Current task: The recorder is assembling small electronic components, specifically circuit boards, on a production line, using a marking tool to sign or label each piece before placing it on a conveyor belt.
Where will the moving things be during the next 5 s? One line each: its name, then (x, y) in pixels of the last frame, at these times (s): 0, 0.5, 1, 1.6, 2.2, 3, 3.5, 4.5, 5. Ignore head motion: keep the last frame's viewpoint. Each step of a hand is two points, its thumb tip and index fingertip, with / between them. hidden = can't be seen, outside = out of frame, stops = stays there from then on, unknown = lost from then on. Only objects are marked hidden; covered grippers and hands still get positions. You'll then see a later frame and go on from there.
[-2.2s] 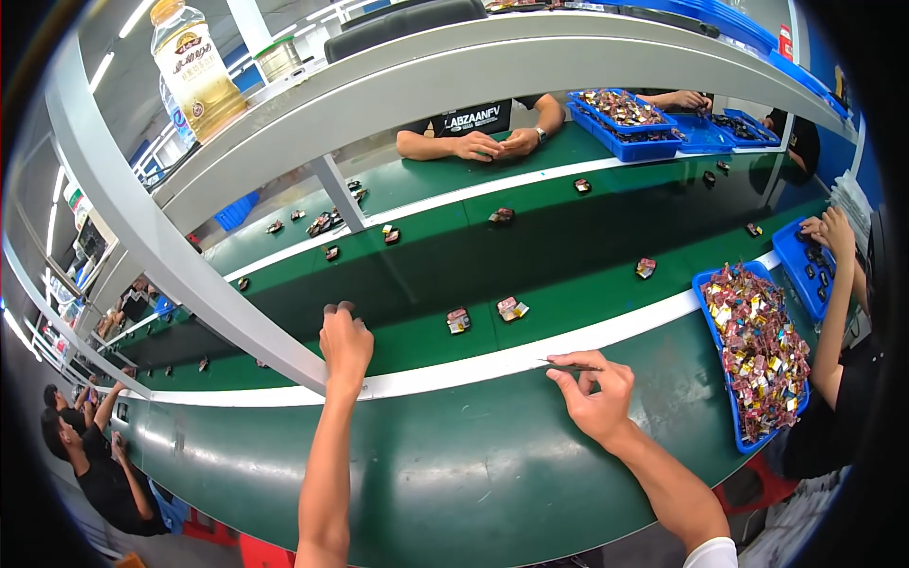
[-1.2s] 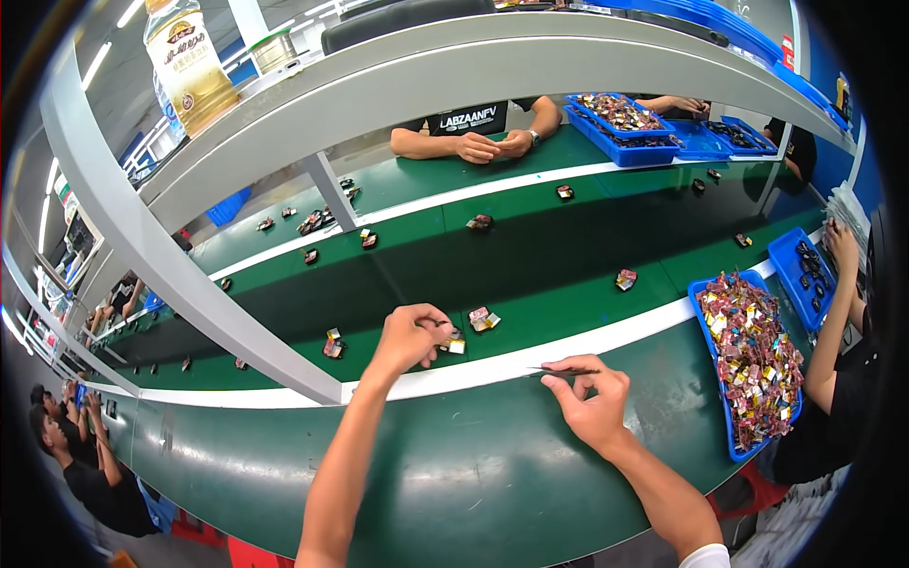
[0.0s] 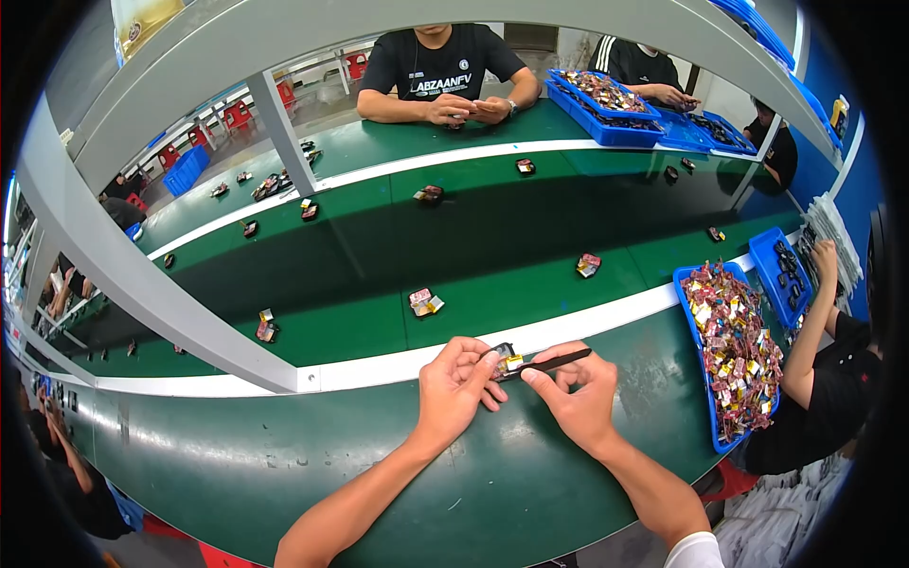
black marking tool: (557, 361) (563, 355) (559, 361) (553, 364) (552, 364) (550, 383) (536, 395) (537, 364) (534, 365)
small circuit board assembly: (504, 362) (510, 364) (507, 372) (511, 376) (510, 378) (506, 373) (507, 370) (368, 294) (368, 294)
small circuit board assembly: (588, 264) (588, 264) (588, 264) (588, 264) (588, 264) (588, 264) (588, 264) (588, 264) (526, 287)
left hand: (495, 356)/(492, 354) (496, 357)/(496, 351) (494, 356)/(506, 358) (496, 360)/(510, 356) (495, 360)/(509, 361) (493, 356)/(505, 355) (498, 365)/(506, 357) (394, 256)/(388, 246) (477, 289)/(478, 277)
right hand: (530, 371)/(541, 361) (533, 366)/(543, 357) (533, 371)/(542, 363) (529, 375)/(538, 368) (528, 376)/(537, 368) (524, 384)/(531, 381) (521, 390)/(522, 394) (521, 367)/(530, 361) (523, 366)/(532, 359)

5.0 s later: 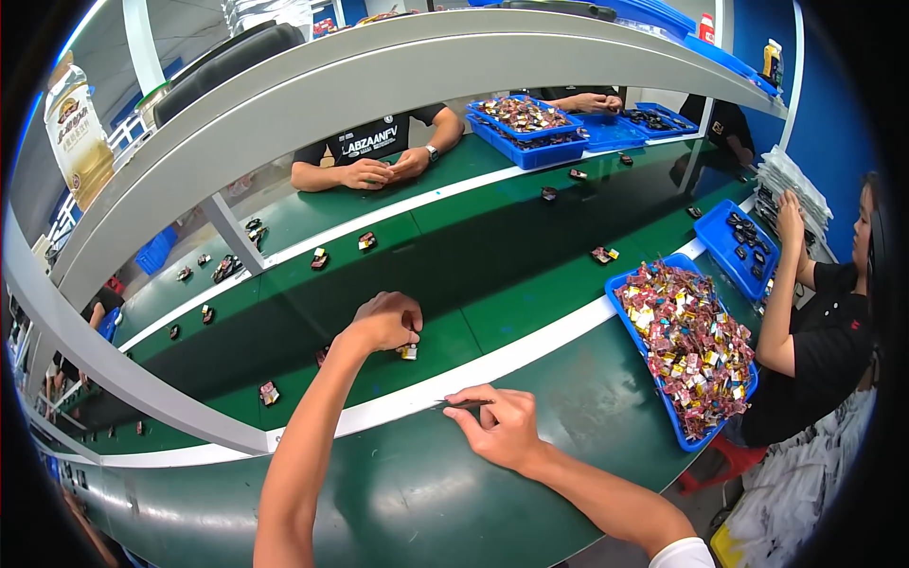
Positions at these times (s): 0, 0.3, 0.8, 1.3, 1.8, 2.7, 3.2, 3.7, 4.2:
black marking tool: (463, 405) (466, 402) (493, 380) (486, 392) (485, 389) (486, 396) (486, 402) (485, 406) (482, 409)
small circuit board assembly: (408, 345) (397, 356) (416, 409) (405, 410) (410, 409) (409, 417) (409, 417) (402, 413) (398, 416)
left hand: (413, 339)/(413, 327) (393, 343)/(388, 342) (418, 396)/(423, 393) (423, 400)/(427, 396) (430, 403)/(431, 395) (426, 404)/(440, 395) (427, 405)/(440, 391) (422, 403)/(433, 390) (419, 403)/(430, 393)
right hand: (453, 407)/(458, 400) (454, 405)/(459, 397) (466, 392)/(474, 382) (464, 404)/(473, 393) (465, 401)/(472, 389) (463, 409)/(469, 400) (462, 413)/(470, 406) stops

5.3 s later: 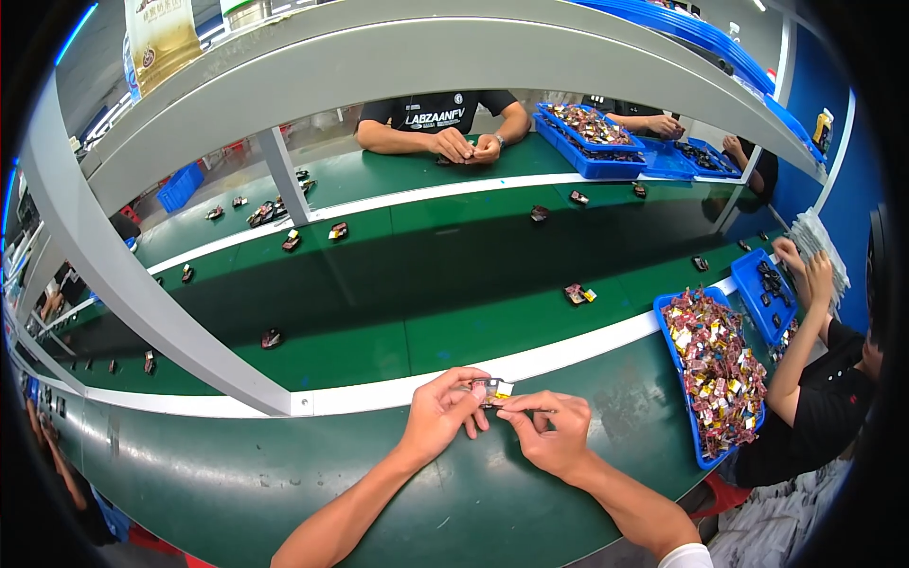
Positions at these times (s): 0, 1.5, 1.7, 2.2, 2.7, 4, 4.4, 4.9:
black marking tool: (523, 410) (508, 399) (509, 400) (511, 405) (510, 395) (538, 385) (541, 380) (542, 378)
small circuit board assembly: (493, 392) (398, 324) (344, 326) stops
small circuit board assembly: (578, 294) (578, 294) (578, 294) (578, 294) (548, 305) (488, 390) (497, 388) (499, 390)
left hand: (480, 388)/(489, 379) (402, 326)/(402, 321) (359, 306)/(349, 303) (519, 283)/(512, 286) (500, 299)/(494, 300) (476, 381)/(478, 373) (482, 387)/(485, 377) (481, 388)/(485, 379)
right hand: (507, 408)/(513, 407) (502, 400)/(508, 398) (497, 399)/(504, 395) (498, 401)/(505, 397) (498, 397)/(507, 391) (515, 395)/(524, 384) stops

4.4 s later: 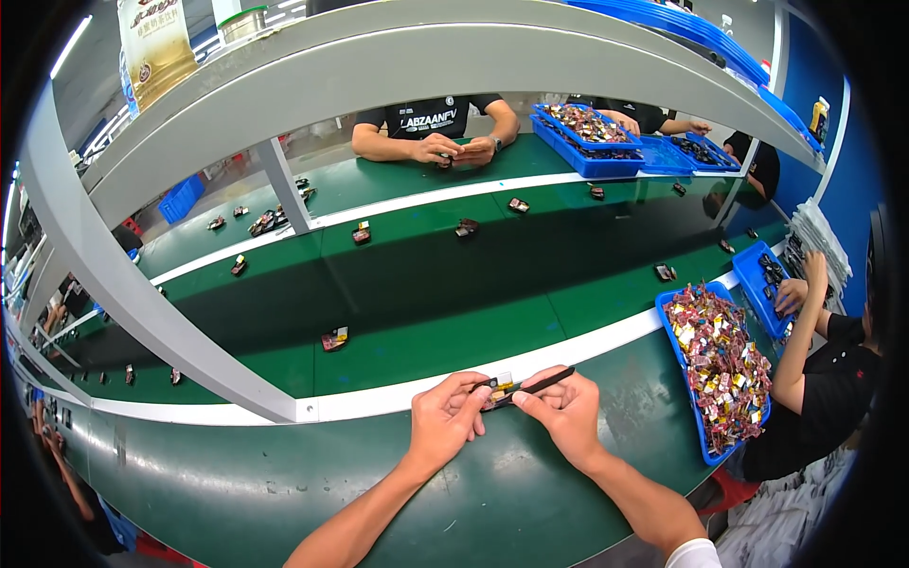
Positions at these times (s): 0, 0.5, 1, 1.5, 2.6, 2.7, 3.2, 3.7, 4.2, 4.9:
black marking tool: (544, 382) (545, 380) (546, 381) (543, 391) (541, 395) (535, 399) (535, 404) (520, 413) (510, 406) (506, 398)
small circuit board assembly: (498, 392) (500, 394) (500, 398) (497, 398) (495, 398) (494, 398) (494, 395) (492, 396) (429, 358) (344, 342)
left hand: (485, 391)/(488, 381) (485, 393)/(488, 383) (484, 391)/(491, 383) (482, 387)/(493, 382) (479, 386)/(489, 384) (478, 385)/(488, 385) (482, 389)/(491, 382) (484, 396)/(490, 385) (433, 357)/(435, 351) (342, 295)/(336, 280)
right hand: (519, 396)/(529, 384) (523, 396)/(530, 384) (521, 397)/(528, 385) (516, 402)/(524, 395) (515, 404)/(524, 395) (512, 407)/(522, 401) (512, 408)/(518, 403) (508, 414)/(513, 412) (500, 405)/(507, 398) (489, 397)/(497, 388)

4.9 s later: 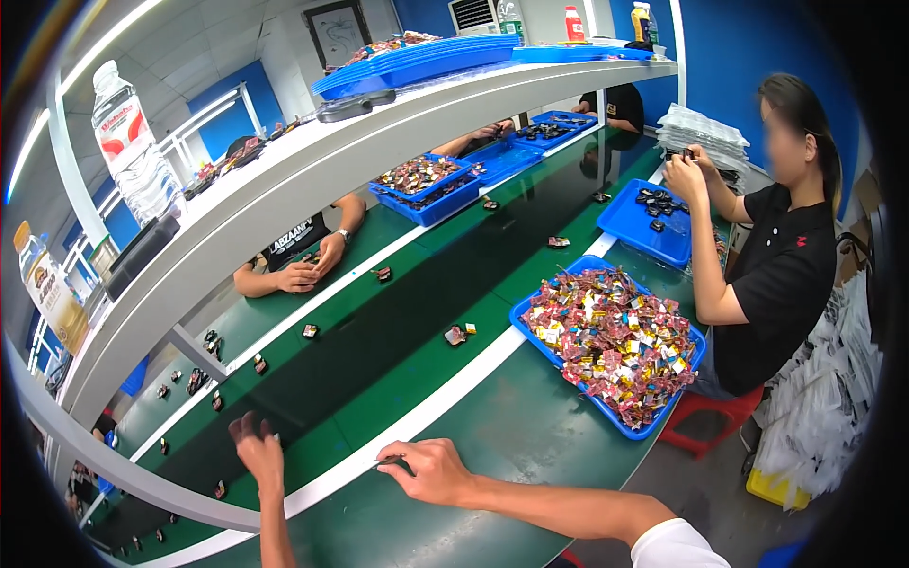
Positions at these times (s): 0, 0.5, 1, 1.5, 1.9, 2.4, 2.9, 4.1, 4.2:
black marking tool: (396, 461) (396, 460) (395, 462) (395, 453) (407, 438) (416, 445) (419, 441) stops
small circuit board assembly: (287, 459) (252, 464) stops
small circuit board assembly: (459, 334) (459, 334) (443, 347) (352, 420) (339, 467) (349, 477) (357, 477) stops
left hand: (262, 423)/(253, 414) (422, 322)/(419, 325) (445, 344)/(430, 345) (347, 413)/(351, 415) (340, 461)/(343, 464) (371, 462)/(370, 463) (378, 464)/(375, 462) stops
right hand: (382, 465)/(384, 457) (385, 464)/(388, 454) (384, 466)/(385, 457) (387, 464)/(390, 452) (394, 450)/(400, 441) (404, 460)/(407, 450) stops

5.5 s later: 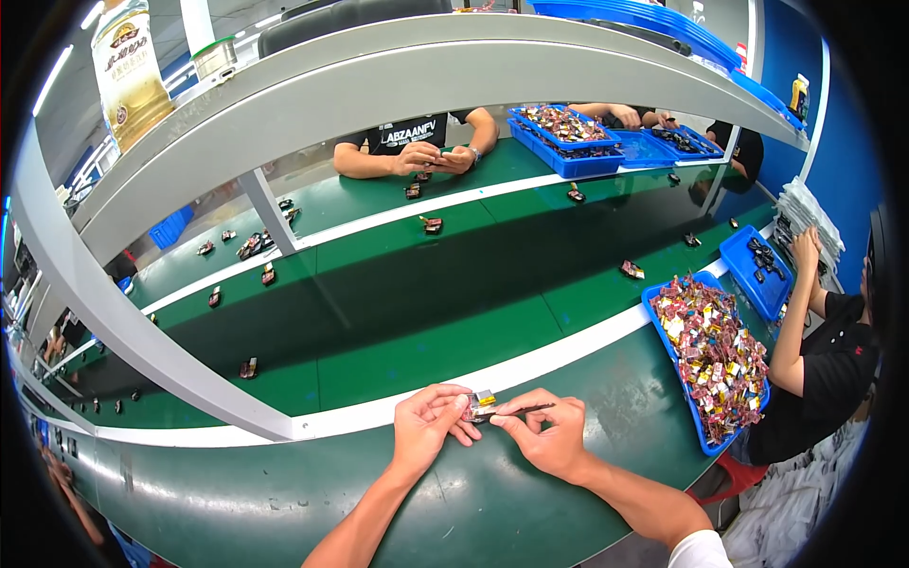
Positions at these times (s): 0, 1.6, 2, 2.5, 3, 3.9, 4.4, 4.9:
black marking tool: (523, 410) (513, 417) (515, 414) (510, 419) (502, 425) (501, 410) (493, 419) (488, 419)
small circuit board assembly: (480, 406) (477, 408) (480, 407) (484, 405) (484, 406) (366, 333) (358, 328) (358, 328)
small circuit board assembly: (632, 270) (632, 270) (632, 270) (632, 270) (632, 270) (632, 270) (632, 270) (537, 304)
right hand: (499, 416)/(506, 413) (494, 422)/(501, 416) (495, 420)/(502, 414) (492, 420)/(497, 418) (488, 421)/(491, 419) (484, 409)/(491, 402) (479, 416)/(485, 412) (479, 418)/(483, 410)

